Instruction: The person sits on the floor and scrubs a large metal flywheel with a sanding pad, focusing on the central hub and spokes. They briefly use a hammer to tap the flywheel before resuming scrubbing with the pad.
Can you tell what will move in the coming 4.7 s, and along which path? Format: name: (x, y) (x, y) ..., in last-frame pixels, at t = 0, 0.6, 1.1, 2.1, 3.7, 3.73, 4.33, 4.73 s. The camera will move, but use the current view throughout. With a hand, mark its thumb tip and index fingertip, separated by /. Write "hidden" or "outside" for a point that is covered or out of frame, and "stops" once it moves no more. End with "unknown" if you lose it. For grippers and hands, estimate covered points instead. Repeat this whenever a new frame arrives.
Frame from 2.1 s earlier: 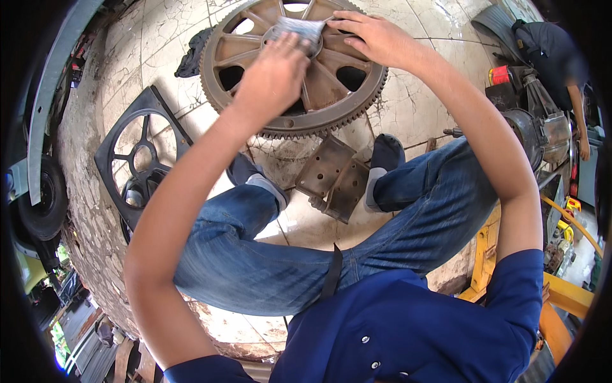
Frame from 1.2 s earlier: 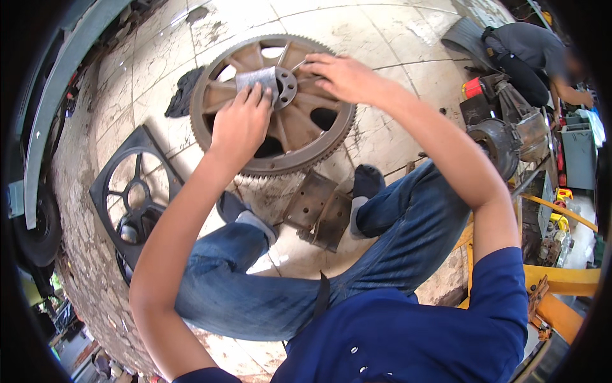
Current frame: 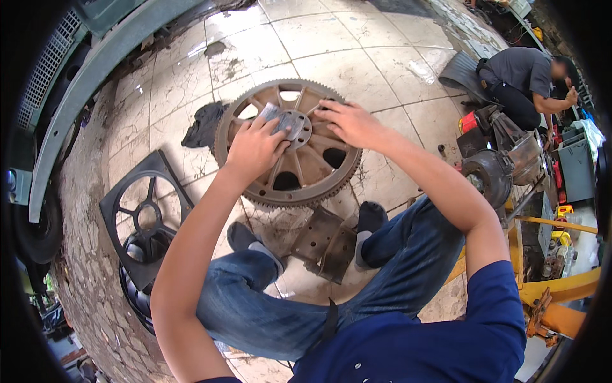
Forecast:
sandpaper piece with grey back and red face: (275, 120) (269, 120) (273, 122) (290, 126) (265, 123) (270, 125) (279, 121) (286, 122)
left hand: (284, 144)/(284, 130) (283, 144)/(284, 133) (292, 145)/(293, 132) (302, 148)/(306, 132) (278, 137)/(281, 129) (283, 141)/(286, 132) (293, 142)/(296, 132) (298, 143)/(300, 133)

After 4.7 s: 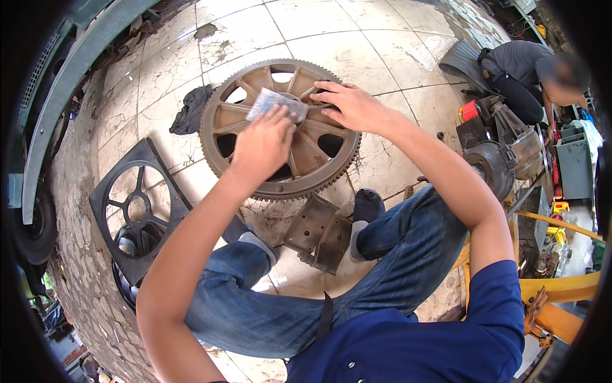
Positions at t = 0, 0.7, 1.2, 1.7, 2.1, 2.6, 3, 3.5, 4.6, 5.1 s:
left hand: (290, 129)/(292, 118) (283, 129)/(285, 116) (271, 127)/(280, 117) (240, 123)/(248, 103) (236, 120)/(233, 105) (239, 124)/(236, 105) (240, 123)/(237, 105) (237, 123)/(236, 104) (237, 124)/(233, 107) (242, 123)/(239, 106)
right hand: (325, 113)/(313, 97) (325, 111)/(312, 95) (301, 128)/(286, 103) (282, 156)/(275, 117) (285, 151)/(281, 114) (291, 129)/(282, 120) (289, 149)/(275, 122) (301, 129)/(278, 116) (284, 122)/(273, 106) (283, 139)/(273, 118)

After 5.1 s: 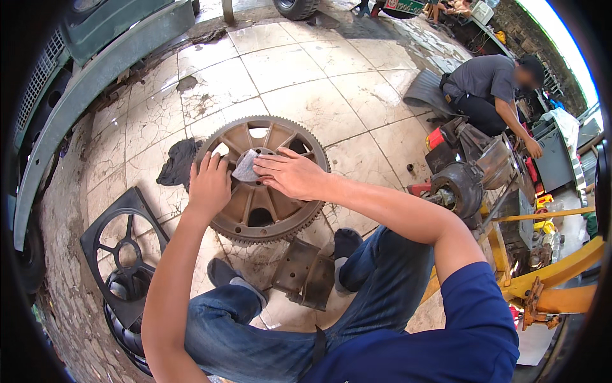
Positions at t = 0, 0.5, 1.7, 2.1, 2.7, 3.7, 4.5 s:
sandpaper piece with grey back and red face: (249, 167) (257, 158) (255, 159) (252, 165) (252, 165) (253, 166) (270, 144)
right hand: (263, 188)/(253, 170) (269, 179)/(252, 162) (259, 185)/(250, 168) (260, 189)/(250, 172) (263, 182)/(253, 167) (265, 182)/(252, 168) (271, 164)/(261, 152)

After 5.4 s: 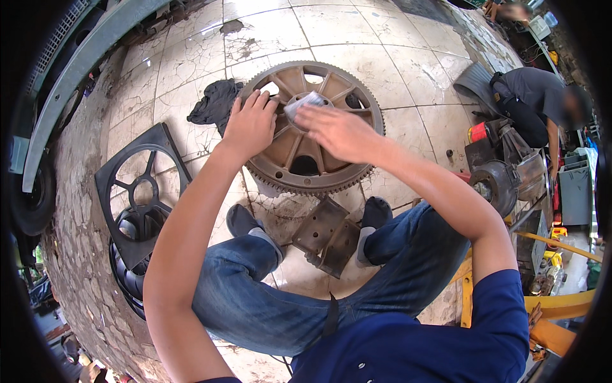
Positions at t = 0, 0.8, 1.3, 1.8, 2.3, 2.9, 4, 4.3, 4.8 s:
sandpaper piece with grey back and red face: (304, 108) (312, 99) (305, 108) (309, 98) (305, 102) (304, 99) (311, 85) (305, 106) (297, 112)
right hand: (310, 136)/(297, 118) (315, 127)/(305, 108) (312, 131)/(300, 116) (314, 121)/(304, 101) (315, 129)/(305, 107) (317, 125)/(308, 100) (322, 115)/(305, 90) (319, 134)/(301, 116) (320, 133)/(297, 116)

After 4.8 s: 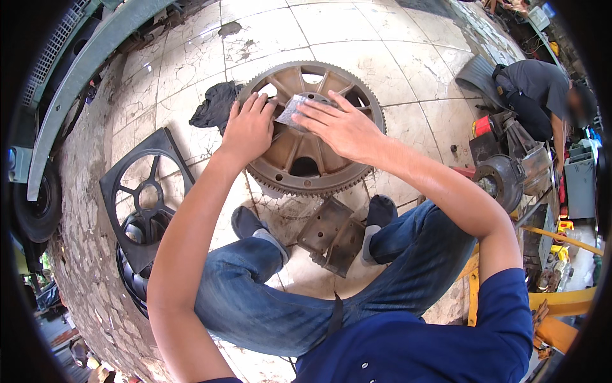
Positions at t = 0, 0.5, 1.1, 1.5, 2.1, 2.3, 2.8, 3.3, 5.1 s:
sandpaper piece with grey back and red face: (296, 112) (307, 104) (319, 84) (312, 110) (321, 92) (299, 111) (317, 95) (334, 89) hidden
left hand: (268, 120)/(271, 100) (270, 120)/(272, 99) (299, 107)/(297, 95) (305, 115)/(308, 112) (273, 124)/(282, 111) (268, 123)/(279, 107) (266, 124)/(281, 105) (275, 127)/(292, 110) (246, 116)/(230, 100)
right hand: (320, 132)/(296, 116) (322, 130)/(307, 111) (345, 68)/(314, 69) (335, 84)/(313, 90) (322, 118)/(312, 99) (312, 133)/(298, 115) (320, 121)/(309, 103) (341, 100)/(332, 91) (362, 77)/(352, 66)

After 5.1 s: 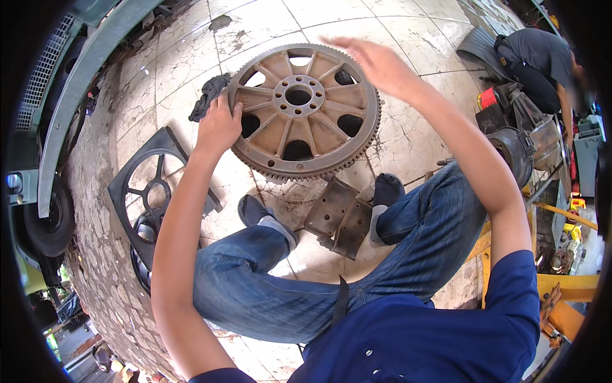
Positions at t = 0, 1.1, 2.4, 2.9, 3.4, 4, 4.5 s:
sandpaper piece with grey back and red face: hidden hidden (279, 94) (292, 85) (290, 91) (284, 98) (306, 78)
right hand: (349, 51)/(339, 41) (318, 73)/(301, 57) (291, 125)/(273, 105) (301, 115)/(285, 95) (304, 114)/(290, 98) (297, 122)/(281, 106) (312, 102)/(302, 89)

